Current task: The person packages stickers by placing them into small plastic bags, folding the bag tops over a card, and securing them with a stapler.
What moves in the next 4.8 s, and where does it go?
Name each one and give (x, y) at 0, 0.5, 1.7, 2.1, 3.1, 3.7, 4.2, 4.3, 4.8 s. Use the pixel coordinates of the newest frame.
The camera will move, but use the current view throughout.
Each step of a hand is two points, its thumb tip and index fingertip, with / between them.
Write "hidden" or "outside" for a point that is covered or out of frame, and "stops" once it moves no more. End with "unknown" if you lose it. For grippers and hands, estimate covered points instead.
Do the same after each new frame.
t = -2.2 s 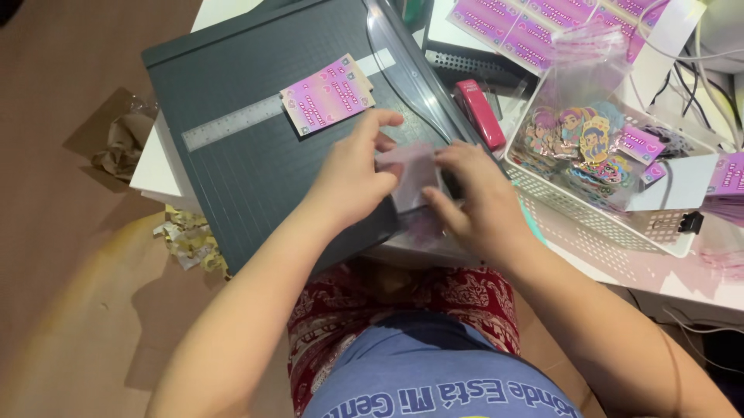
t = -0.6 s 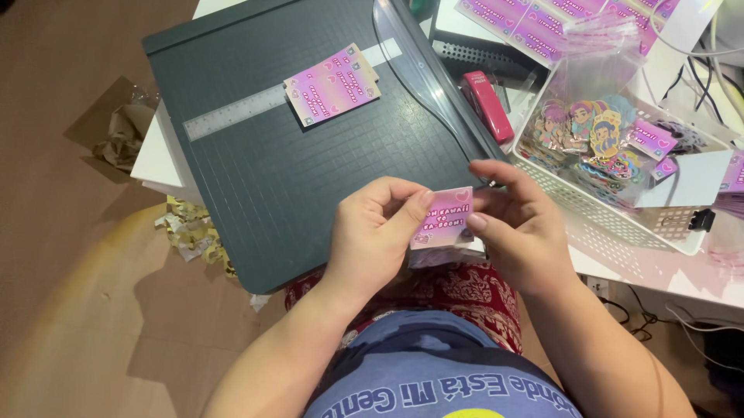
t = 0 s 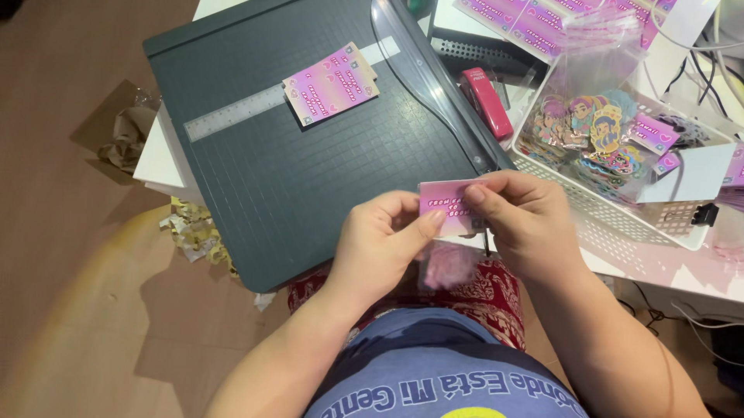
pink printed header card: (450, 208) (446, 195) (427, 194) (443, 201) (438, 209) (438, 210) (438, 211) (438, 210) (451, 199)
small clear bag with pink sticker: (448, 265) (449, 253) (432, 258) (443, 265) (443, 278) (443, 278) (447, 281) (446, 279) (446, 266)
red stapler: (487, 103) (487, 103) (530, 38) (504, 117) (468, 179) (469, 179) (469, 181) (470, 178) (480, 164)
left hand: (441, 214)/(440, 207) (439, 213)/(438, 216) (418, 215)/(411, 230) (433, 219)/(426, 235) (436, 228)/(430, 241) (436, 228)/(431, 240) (441, 230)/(432, 245) (441, 230)/(432, 243) (438, 227)/(434, 225)
right hand: (469, 191)/(464, 191) (452, 221)/(457, 160) (517, 47)/(523, 29) (541, 72)/(527, 68) (461, 134)/(454, 126) (462, 137)/(456, 126) (460, 147)/(460, 124) (462, 145)/(463, 122) (487, 117)/(484, 117)

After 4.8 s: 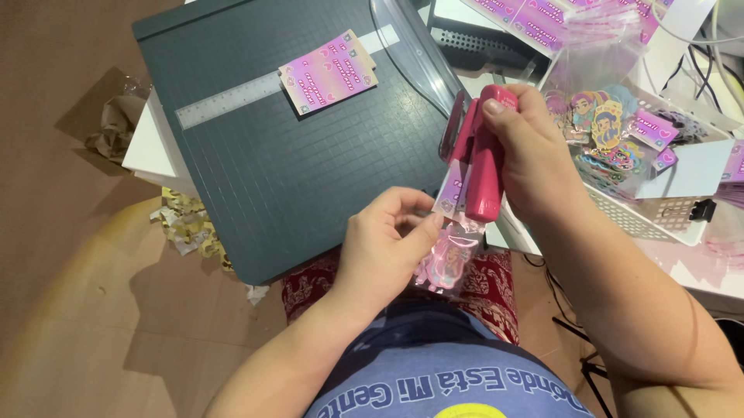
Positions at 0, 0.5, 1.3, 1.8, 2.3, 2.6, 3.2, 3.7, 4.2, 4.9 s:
pink printed header card: (453, 190) (448, 190) (448, 198) (451, 191) (454, 184) (422, 146) (426, 96) (414, 103) (320, 73) (328, 9)
small clear bag with pink sticker: (448, 258) (447, 258) (455, 261) (452, 264) (448, 246) (416, 216) (423, 177) (421, 173) (362, 151) (338, 68)
red stapler: (485, 154) (472, 160) (473, 162) (465, 161) (495, 116) (516, 63) (483, 65) (467, 119) (513, 87) (513, 87)
left hand: (440, 218)/(436, 217) (439, 216)/(429, 215) (461, 228)/(443, 210) (465, 222)/(447, 218) (452, 224)/(449, 189) (413, 188)/(416, 162) (420, 145)/(424, 120) (414, 158)/(427, 121) (358, 118)/(359, 77) (316, 46)/outside
right hand: (491, 106)/(488, 107) (483, 111)/(479, 107) (476, 114)/(474, 101) (462, 123)/(469, 99) (500, 71)/(505, 55) (540, 2)/(532, 56) (482, 64)/(502, 76) (466, 117)/(470, 83) (450, 119)/(458, 82) (564, 130)/(564, 100)

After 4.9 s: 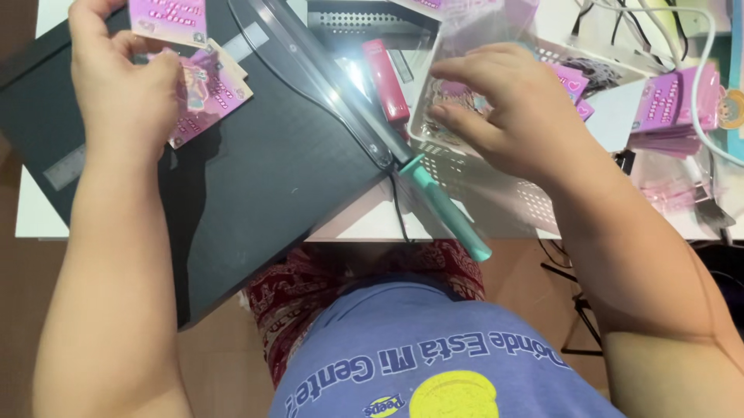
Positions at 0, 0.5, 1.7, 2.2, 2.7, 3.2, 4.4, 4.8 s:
pink printed header card: (169, 16) (183, 53) (367, 87) (551, 54) (482, 134) (469, 140) hidden hidden
small clear bag with pink sticker: (193, 84) (176, 122) (354, 154) (515, 118) (520, 154) (512, 154) hidden hidden
clear plastic sleeve: hidden hidden hidden hidden hidden hidden (359, 200) (337, 221)
stack of yellow-edged character stickers: (498, 85) (498, 85) (498, 85) (498, 85) (498, 85) (498, 85) (368, 233) (340, 251)
left hand: (158, 66)/(135, 6) (156, 96)/(150, 33) (333, 157)/(358, 101) (363, 197)/(381, 152) (289, 216)/(291, 184) (284, 221)/(290, 194) (333, 222)/(341, 199) (315, 227)/(316, 233)
right hand: (436, 109)/(435, 72) (465, 114)/(460, 82) (474, 131)/(481, 90) (543, 117)/(565, 50) (513, 151)/(509, 137) (500, 89)/(533, 77) (408, 175)/(405, 140) (394, 185)/(389, 203)

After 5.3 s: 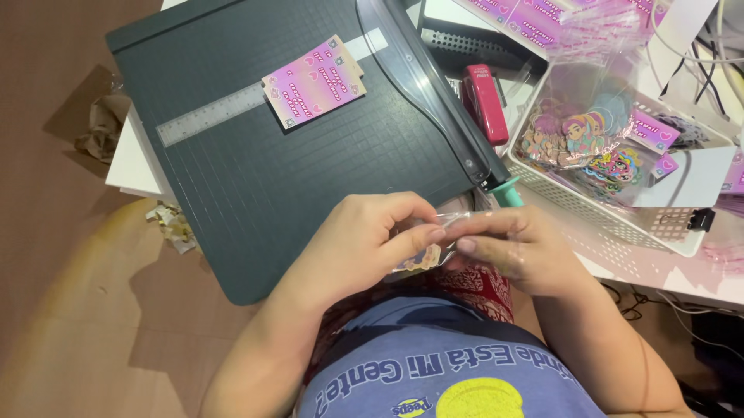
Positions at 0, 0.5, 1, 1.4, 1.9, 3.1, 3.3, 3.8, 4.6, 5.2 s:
clear plastic sleeve: (453, 232) (447, 221) (456, 225) (482, 231) (488, 227) (369, 193) stops
stack of yellow-edged character stickers: (421, 257) (422, 227) (423, 226) (437, 224) (443, 220) (450, 263) (450, 242) (436, 221) stops
left hand: (437, 225)/(441, 221) (422, 230)/(404, 164) (429, 235)/(417, 167) (434, 235)/(423, 169) (426, 225)/(419, 165) (460, 261)/(480, 254) (456, 247)/(478, 244) (442, 227)/(451, 214) (438, 224)/(446, 208) (425, 213)/(447, 206)
right hand: (465, 248)/(449, 238) (466, 232)/(454, 222) (462, 234)/(452, 231) (463, 232)/(461, 235) (462, 230)/(459, 232) (469, 252)/(467, 249) (467, 227)/(462, 208) (459, 217)/(467, 209) (463, 212)/(465, 210) (451, 219)/(457, 213)

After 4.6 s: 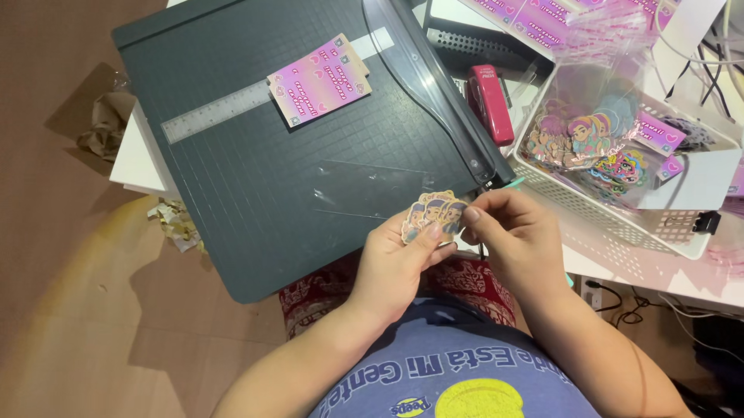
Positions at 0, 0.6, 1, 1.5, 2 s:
stack of yellow-edged character stickers: (435, 218) (439, 220) (443, 219) (451, 220) (450, 227)
left hand: (442, 223)/(450, 208) (429, 212)/(451, 205) (422, 211)/(450, 197) (448, 226)/(465, 211) (450, 235)/(469, 231)
right hand: (467, 211)/(469, 210) (454, 219)/(461, 213) (459, 215)/(460, 207) (455, 218)/(458, 200) (460, 227)/(464, 197)

